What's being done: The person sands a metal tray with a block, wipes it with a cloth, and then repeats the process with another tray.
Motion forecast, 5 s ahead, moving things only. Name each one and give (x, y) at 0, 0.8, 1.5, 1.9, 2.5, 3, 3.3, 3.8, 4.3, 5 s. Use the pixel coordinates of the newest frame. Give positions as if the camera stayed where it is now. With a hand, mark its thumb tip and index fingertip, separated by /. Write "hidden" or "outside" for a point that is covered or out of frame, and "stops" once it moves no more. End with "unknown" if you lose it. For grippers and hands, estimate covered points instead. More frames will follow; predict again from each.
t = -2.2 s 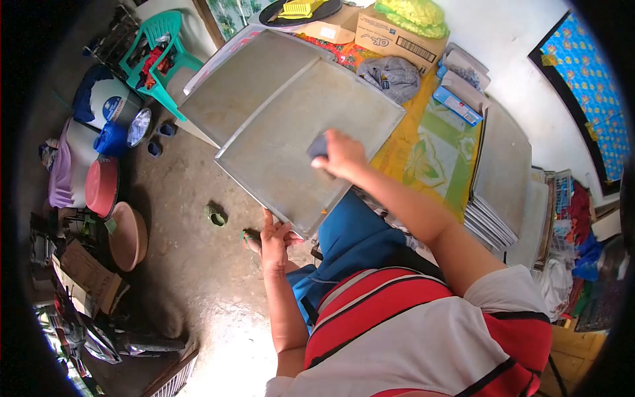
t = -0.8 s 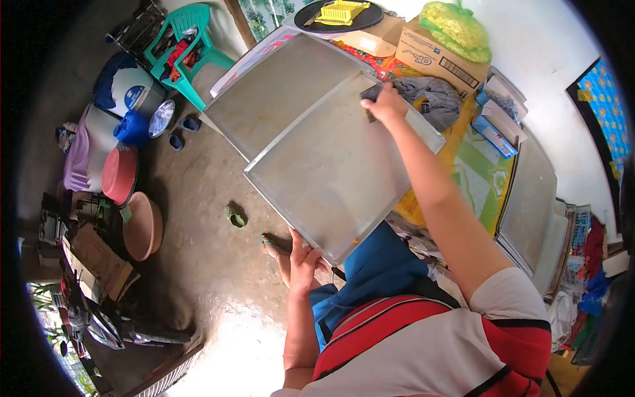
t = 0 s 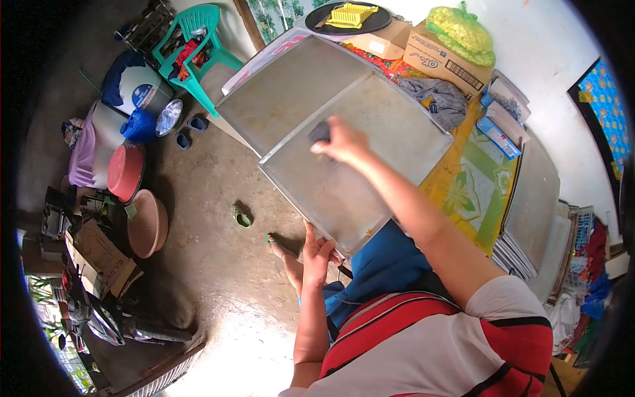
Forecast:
dark sanding block: (320, 136) (308, 178) (284, 186) (269, 192) (387, 167) (254, 211) (258, 217) (405, 121) (382, 85) (299, 136)
left hand: (331, 242)/(306, 220) (331, 242)/(308, 220) (330, 240)/(329, 232) (332, 242)/(329, 230) (345, 255)/(331, 234) (344, 255)/(338, 240) (345, 256)/(339, 242) (343, 261)/(310, 237) stops
right hand: (317, 150)/(333, 127) (316, 186)/(327, 159) (247, 218)/(239, 208) (271, 196)/(268, 186) (381, 175)/(399, 156) (261, 223)/(263, 199) (273, 216)/(265, 208) (396, 118)/(418, 109) (374, 83)/(388, 68) (297, 144)/(297, 119)

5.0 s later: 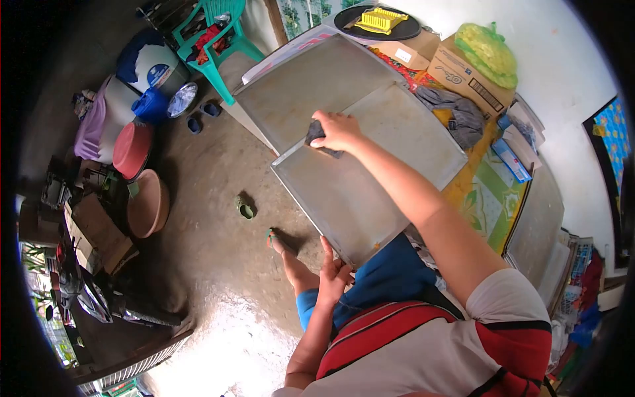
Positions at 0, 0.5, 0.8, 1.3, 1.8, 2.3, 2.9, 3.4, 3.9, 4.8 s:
dark sanding block: (317, 136) (245, 220) (312, 186) (395, 148) (326, 189) (288, 208) (421, 172) (371, 208) (337, 211) (417, 164)
left hand: (348, 268)/(319, 240) (348, 267)/(318, 239) (348, 266)/(319, 239) (347, 267)/(322, 240) (348, 266)/(324, 240) (348, 267)/(325, 240) (349, 265)/(340, 242) (349, 261)/(350, 247) (351, 276)/(339, 251) (348, 275)/(342, 249)
right hand: (315, 143)/(318, 118) (256, 223)/(248, 211) (282, 204)/(278, 191) (386, 151)/(405, 139) (325, 203)/(340, 179) (288, 216)/(303, 187) (412, 181)/(434, 163) (365, 220)/(385, 197) (332, 225)/(351, 197) (406, 168)/(428, 159)

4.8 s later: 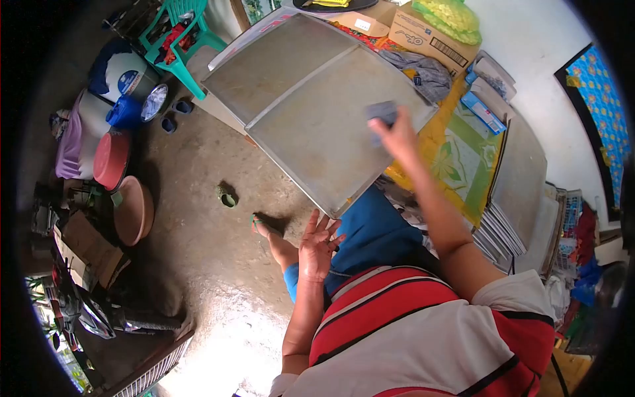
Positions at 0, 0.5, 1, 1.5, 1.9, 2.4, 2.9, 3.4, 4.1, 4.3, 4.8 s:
dark sanding block: (382, 117) (401, 125) (319, 177) (277, 178) (401, 126) (356, 165) (320, 177) (327, 182) (312, 175) (387, 131) (408, 83)
left hand: (326, 233)/(318, 211) (336, 238)/(324, 209) (335, 244)/(329, 210) (335, 240)/(325, 206) (334, 234)/(332, 210) (339, 240)/(337, 207) (339, 242)/(337, 209) (338, 241)/(335, 212) (331, 233)/(327, 208) (320, 221)/(310, 203) (323, 204)/(295, 187)
right hand: (372, 122)/(393, 112) (392, 132)/(414, 116) (316, 190)/(330, 160) (285, 190)/(282, 161) (390, 129)/(409, 117) (351, 175)/(374, 146) (316, 192)/(330, 157) (325, 197)/(339, 161) (314, 186)/(321, 153) (380, 135)/(398, 118) (401, 86)/(419, 76)

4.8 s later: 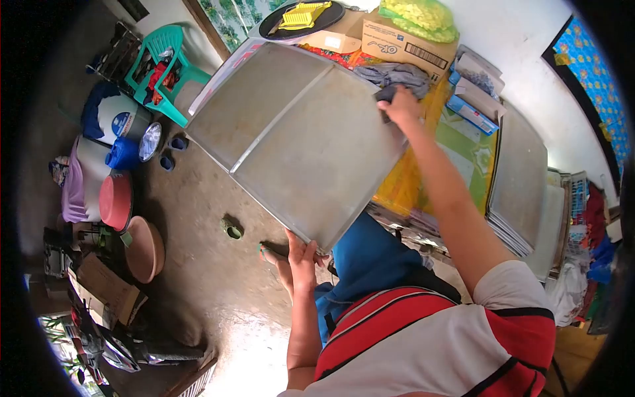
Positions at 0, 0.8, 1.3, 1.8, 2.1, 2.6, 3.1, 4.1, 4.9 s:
dark sanding block: (386, 99) (350, 83) (346, 69) (328, 75) (297, 98) (239, 161) (302, 157) (438, 158) (438, 158)
grey cloth: (399, 76) (399, 76) (399, 76) (399, 76) (399, 76) (399, 76) (399, 76) (399, 76) (361, 94)
right hand: (379, 105)/(397, 90) (348, 93)/(360, 79) (347, 74)/(364, 56) (329, 83)/(337, 61) (303, 109)/(300, 82) (246, 171)/(241, 140) (233, 212)/(212, 208) (417, 111)/(434, 95) (344, 99)/(358, 77)

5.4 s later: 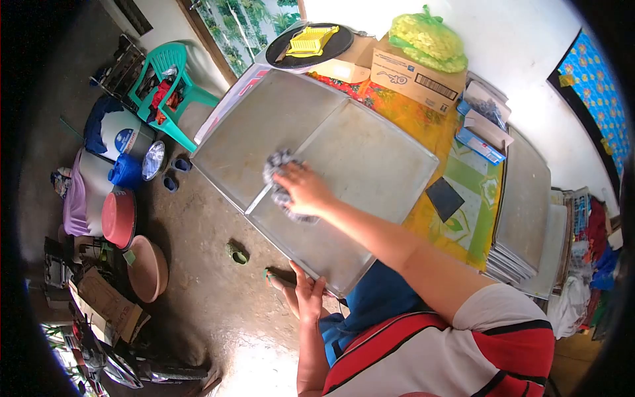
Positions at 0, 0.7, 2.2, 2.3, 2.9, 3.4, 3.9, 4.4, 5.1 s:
grey cloth: (287, 185) (307, 245) (366, 136) (361, 131) (264, 245) (322, 163) (364, 124) (415, 167) (383, 233)
left hand: (322, 280)/(290, 263) (321, 277)/(305, 267) (298, 256)/(272, 245) (300, 256)/(273, 244) (299, 256)/(287, 245) (292, 243)/(294, 240) (292, 242)/(296, 244) stops
right hand: (285, 202)/(278, 176) (283, 175)/(276, 183) (349, 117)/(368, 102) (340, 120)/(358, 104) (255, 248)/(244, 234) (307, 163)/(309, 144) (355, 122)/(362, 108) (405, 161)/(418, 150) (371, 236)/(384, 225)

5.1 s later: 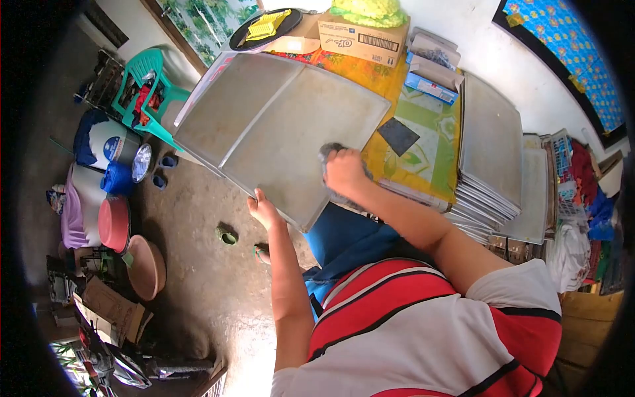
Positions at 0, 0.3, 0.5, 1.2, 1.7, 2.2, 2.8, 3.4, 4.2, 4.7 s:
grey cloth: (337, 169) (290, 217) (308, 184) (264, 241) (352, 120) (348, 123) (275, 119) (286, 120) (259, 108) (226, 187)
rectangular metal tray: (303, 144) (301, 140) (297, 139) (297, 139) (296, 138) (296, 136) (296, 136) (293, 136) (291, 135) (296, 135)
left hand: (257, 189)/(261, 192) (254, 183)/(257, 186) (251, 184)/(255, 185) (226, 206)/(250, 200) (275, 201)/(252, 196) (275, 201)/(251, 196) (277, 203)/(254, 195) (275, 202)/(257, 194) (275, 202)/(256, 197) (273, 207)/(266, 202)
right hand: (327, 173)/(337, 162) (285, 218)/(293, 202) (292, 159)/(305, 150) (276, 251)/(260, 237) (345, 129)/(356, 107) (346, 129)/(352, 109) (269, 132)/(274, 111) (280, 119)/(290, 105) (260, 117)/(261, 103) (223, 185)/(220, 162)

